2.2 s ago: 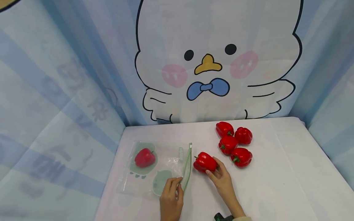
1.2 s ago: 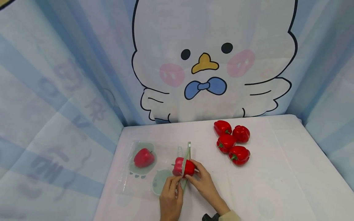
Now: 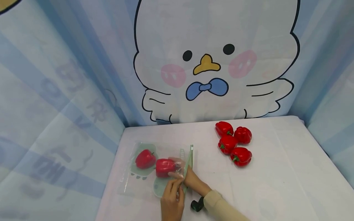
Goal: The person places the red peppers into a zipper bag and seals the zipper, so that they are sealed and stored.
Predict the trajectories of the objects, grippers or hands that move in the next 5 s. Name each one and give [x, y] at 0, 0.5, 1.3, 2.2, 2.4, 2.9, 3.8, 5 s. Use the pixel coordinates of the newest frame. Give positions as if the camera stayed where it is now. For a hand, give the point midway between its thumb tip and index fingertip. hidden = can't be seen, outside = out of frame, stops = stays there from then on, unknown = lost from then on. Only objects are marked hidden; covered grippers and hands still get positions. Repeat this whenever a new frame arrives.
red bell pepper: [166, 168] [162, 170] [156, 169] [149, 170] [147, 169] [142, 172] stops
right hand: [170, 164] [165, 165] [160, 165] [155, 166] [156, 166] [154, 168] [159, 168] [180, 171]

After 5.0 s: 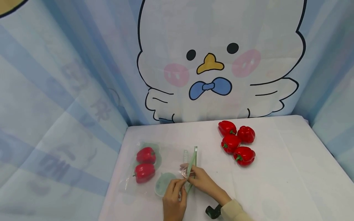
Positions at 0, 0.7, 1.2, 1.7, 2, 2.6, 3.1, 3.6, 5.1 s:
red bell pepper: [244, 156] [244, 156] [244, 156] [244, 156] [244, 156] [244, 156] [244, 156] [244, 156] [237, 161]
right hand: [183, 170] [195, 170] [206, 167] [220, 163] [228, 161] [245, 156] [249, 153] [248, 155] [240, 160]

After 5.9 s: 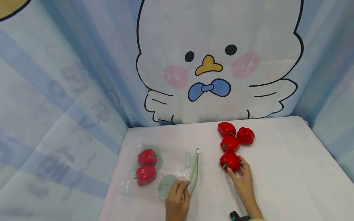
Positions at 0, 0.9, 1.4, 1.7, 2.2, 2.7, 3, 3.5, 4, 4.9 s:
red bell pepper: [230, 162] [210, 166] [200, 169] [194, 170] [188, 170] [183, 167] [180, 165] [177, 162] [172, 161] [166, 159]
right hand: [234, 161] [214, 165] [202, 167] [197, 169] [192, 170] [186, 164] [183, 163] [181, 161] [175, 158] [169, 156]

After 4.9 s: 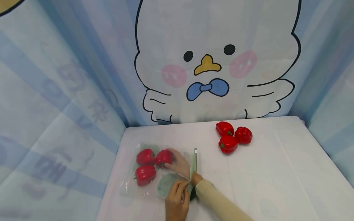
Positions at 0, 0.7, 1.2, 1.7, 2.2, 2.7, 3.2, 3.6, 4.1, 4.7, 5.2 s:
right hand: [167, 156] [166, 155] [169, 157] [173, 158] [176, 160] [181, 162] [190, 164] [200, 161] [217, 153] [226, 147] [230, 145]

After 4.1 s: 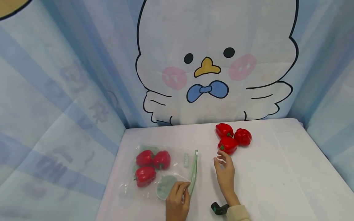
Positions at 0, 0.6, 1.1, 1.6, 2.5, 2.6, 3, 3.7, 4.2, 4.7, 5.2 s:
red bell pepper: [227, 145] [227, 145] [228, 145] [228, 145] [226, 148] [225, 149] [225, 150] [224, 152] [220, 157] [210, 164] [203, 169]
right hand: [217, 154] [226, 148] [229, 147] [231, 146] [229, 148] [229, 148] [229, 149] [228, 150] [226, 155] [215, 163] [207, 167]

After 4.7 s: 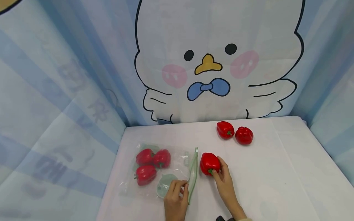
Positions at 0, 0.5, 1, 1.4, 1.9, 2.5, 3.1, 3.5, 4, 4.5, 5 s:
red bell pepper: [146, 174] [146, 174] [146, 174] [146, 174] [146, 174] [146, 174] [146, 174] [146, 174] [141, 175] [138, 175] [137, 175]
red bell pepper: [210, 164] [204, 169] [195, 171] [188, 172] [181, 171] [173, 173] [169, 174] [165, 176] [160, 176] [158, 177] [157, 176]
right hand: [216, 162] [208, 166] [199, 169] [193, 170] [186, 170] [177, 170] [175, 169] [168, 171] [164, 172] [163, 172] [162, 170]

